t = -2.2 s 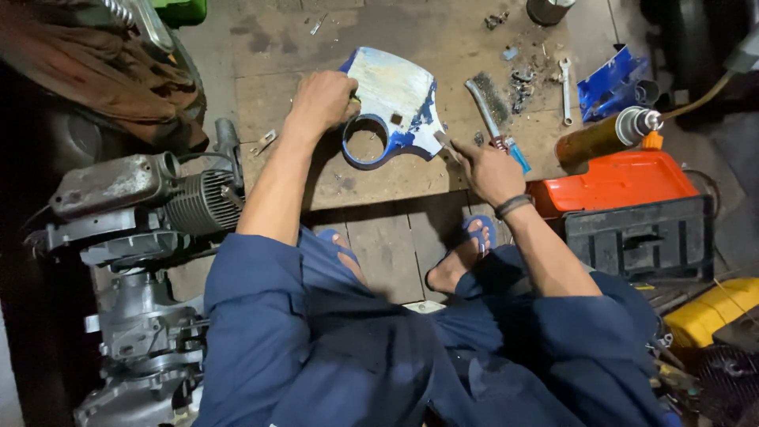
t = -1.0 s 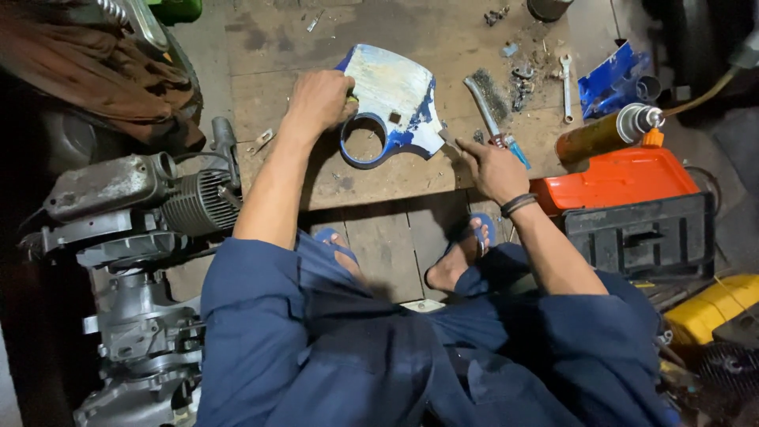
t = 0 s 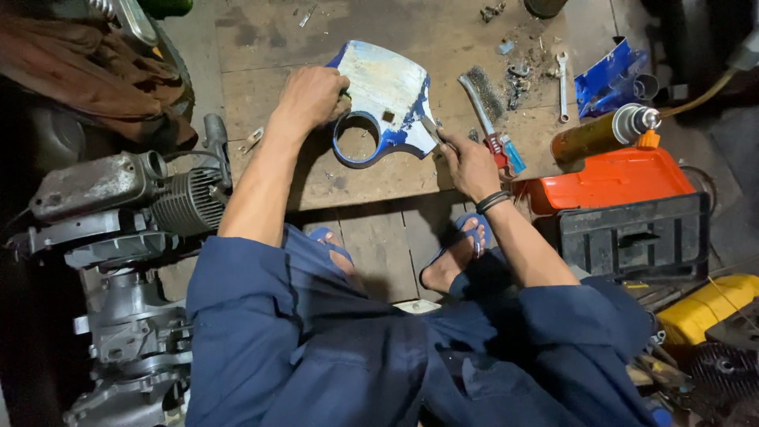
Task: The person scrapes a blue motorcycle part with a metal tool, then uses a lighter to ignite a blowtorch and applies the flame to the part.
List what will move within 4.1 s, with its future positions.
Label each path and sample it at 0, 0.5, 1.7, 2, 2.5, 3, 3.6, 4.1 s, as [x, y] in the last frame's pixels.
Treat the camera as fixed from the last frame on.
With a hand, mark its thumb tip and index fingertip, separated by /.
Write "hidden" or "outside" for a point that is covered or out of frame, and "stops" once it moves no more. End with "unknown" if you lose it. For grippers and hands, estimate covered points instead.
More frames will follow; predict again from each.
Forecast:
flat metal file scraper: [449, 145] [444, 139] [426, 160] [423, 155] [421, 155] [428, 149] [459, 139] [449, 144]
left hand: [348, 102]/[335, 101] [350, 106]/[337, 99] [331, 99]/[331, 104] [329, 99]/[327, 98] [342, 97]/[334, 100] [341, 96]/[335, 92] [350, 97]/[337, 79] [346, 97]/[330, 92]
right hand: [444, 146]/[440, 131] [442, 135]/[439, 122] [423, 162]/[424, 141] [420, 158]/[422, 139] [417, 157]/[420, 140] [424, 155]/[426, 133] [454, 156]/[451, 129] [442, 145]/[445, 145]

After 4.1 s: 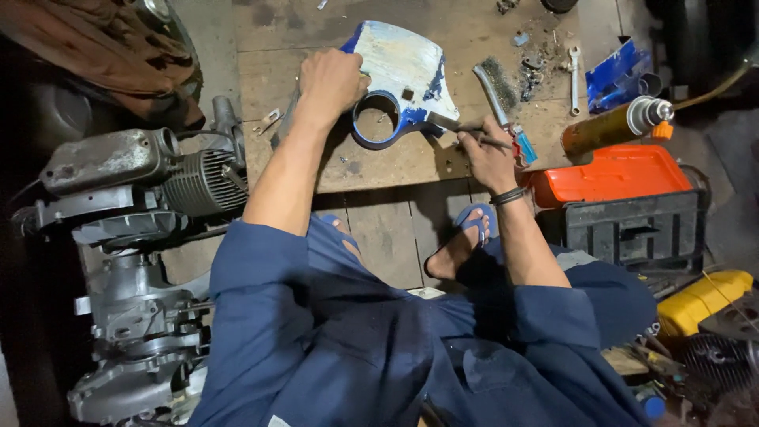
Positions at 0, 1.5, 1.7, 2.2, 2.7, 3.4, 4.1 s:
flat metal file scraper: [468, 130] [472, 112] [473, 108] [466, 107] [473, 105] [467, 92] [458, 88]
left hand: [366, 81]/[350, 75] [363, 80]/[353, 82] [362, 78]/[351, 80] [351, 77]/[350, 84] [357, 76]/[352, 82] [356, 76]/[351, 82] [365, 80]/[355, 79]
right hand: [461, 131]/[465, 131] [458, 109]/[469, 109] [457, 105]/[467, 106] [445, 111]/[456, 109] [456, 101]/[466, 102] [452, 93]/[462, 95] [439, 91]/[457, 87]

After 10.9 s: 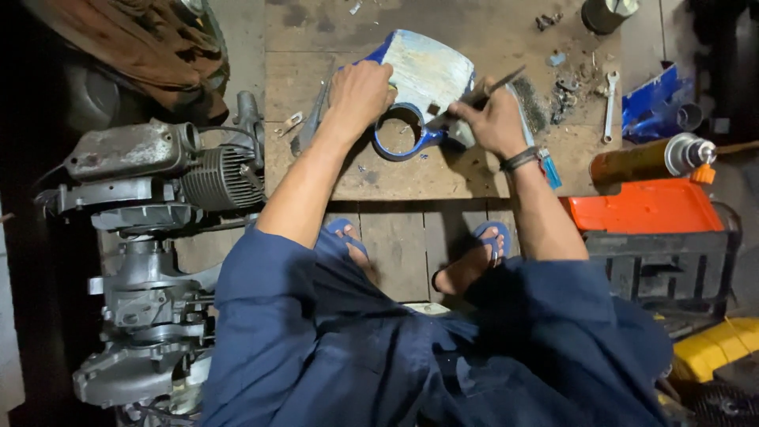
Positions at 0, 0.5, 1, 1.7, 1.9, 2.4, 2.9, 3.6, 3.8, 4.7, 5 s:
blue and white motorcycle handlebar cover: [423, 91] [424, 92] [423, 94] [426, 94] [426, 93] [425, 92] [425, 92] [425, 92] [424, 92] [427, 81] [441, 68]
flat metal file scraper: [473, 100] [469, 108] [499, 116] [496, 143] [498, 139] [498, 137] [497, 135] [496, 121] [494, 113] [568, 26] [611, 24]
left hand: [387, 92]/[379, 94] [389, 91]/[381, 91] [386, 90]/[377, 95] [383, 90]/[377, 97] [382, 91]/[375, 97] [387, 93]/[376, 96] [383, 90]/[375, 96] [371, 85]/[377, 94] [378, 86]/[378, 93] [386, 75]/[378, 74] [389, 54]/[386, 58]
right hand: [453, 106]/[467, 105] [449, 113]/[468, 111] [488, 112]/[501, 113] [487, 135]/[497, 138] [485, 131]/[497, 134] [486, 130]/[496, 131] [484, 128]/[494, 130] [479, 118]/[493, 119] [476, 114]/[491, 115] [546, 45]/[560, 43] [610, 21]/[595, 19]

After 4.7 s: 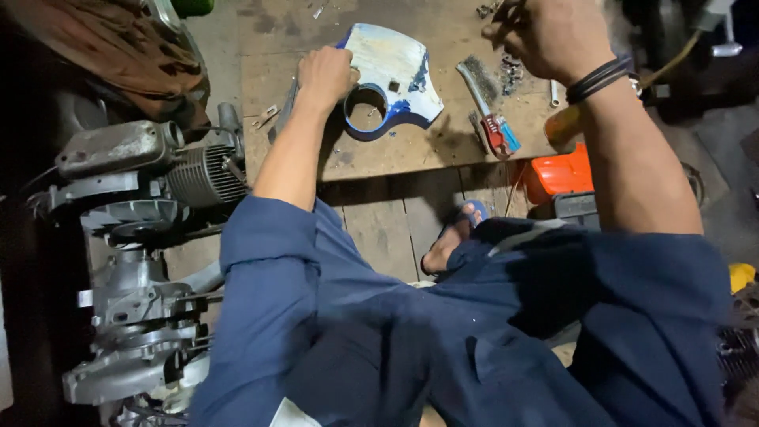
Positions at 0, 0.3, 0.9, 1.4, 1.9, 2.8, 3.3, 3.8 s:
blue and white motorcycle handlebar cover: [387, 76] [399, 62] [398, 85] [398, 85] [398, 85] [398, 85] [398, 85] [384, 81]
flat metal file scraper: [508, 12] [540, 5] [491, 105] [485, 123] [478, 132] [457, 133] [460, 134] [451, 135]
small yellow-handled tool: hidden hidden hidden hidden hidden [421, 65] [383, 61] [393, 105]
left hand: [351, 74]/[343, 74] [352, 55]/[350, 58] [381, 50]/[368, 47] [382, 28]/[375, 32] [377, 27]/[380, 27] [409, 63]/[404, 63] [384, 64]/[368, 56] [383, 105]/[375, 107]
right hand: [489, 31]/[504, 29] [536, 2]/[528, 3] [485, 112]/[484, 94] [482, 129]/[480, 115] [474, 135]/[469, 115] [456, 135]/[449, 117] [465, 139]/[454, 121] [453, 140]/[446, 128]

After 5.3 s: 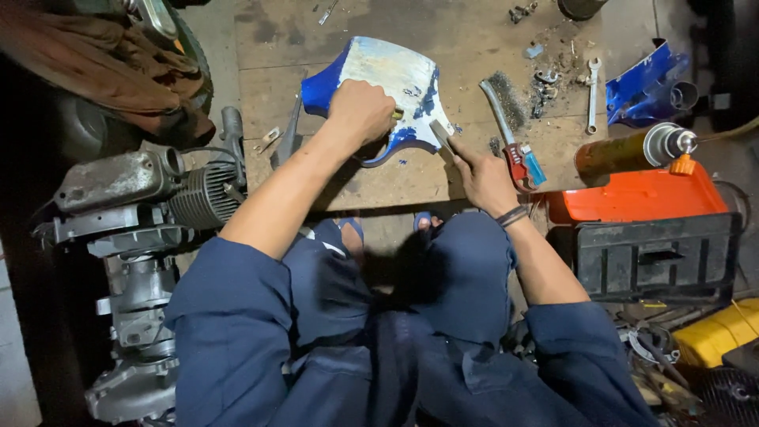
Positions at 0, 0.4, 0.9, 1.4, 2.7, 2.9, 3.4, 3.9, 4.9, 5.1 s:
flat metal file scraper: [454, 153] [449, 142] [454, 139] [470, 155] [456, 120] [458, 126] [463, 131] [458, 124] [452, 109] [454, 120]
right hand: [458, 157]/[450, 140] [452, 149]/[444, 129] [453, 145]/[448, 129] [471, 155]/[463, 135] [456, 116]/[449, 100] [456, 117]/[450, 101] [459, 131]/[456, 122] [455, 119]/[452, 109] [439, 106]/[438, 92] [443, 112]/[443, 101]

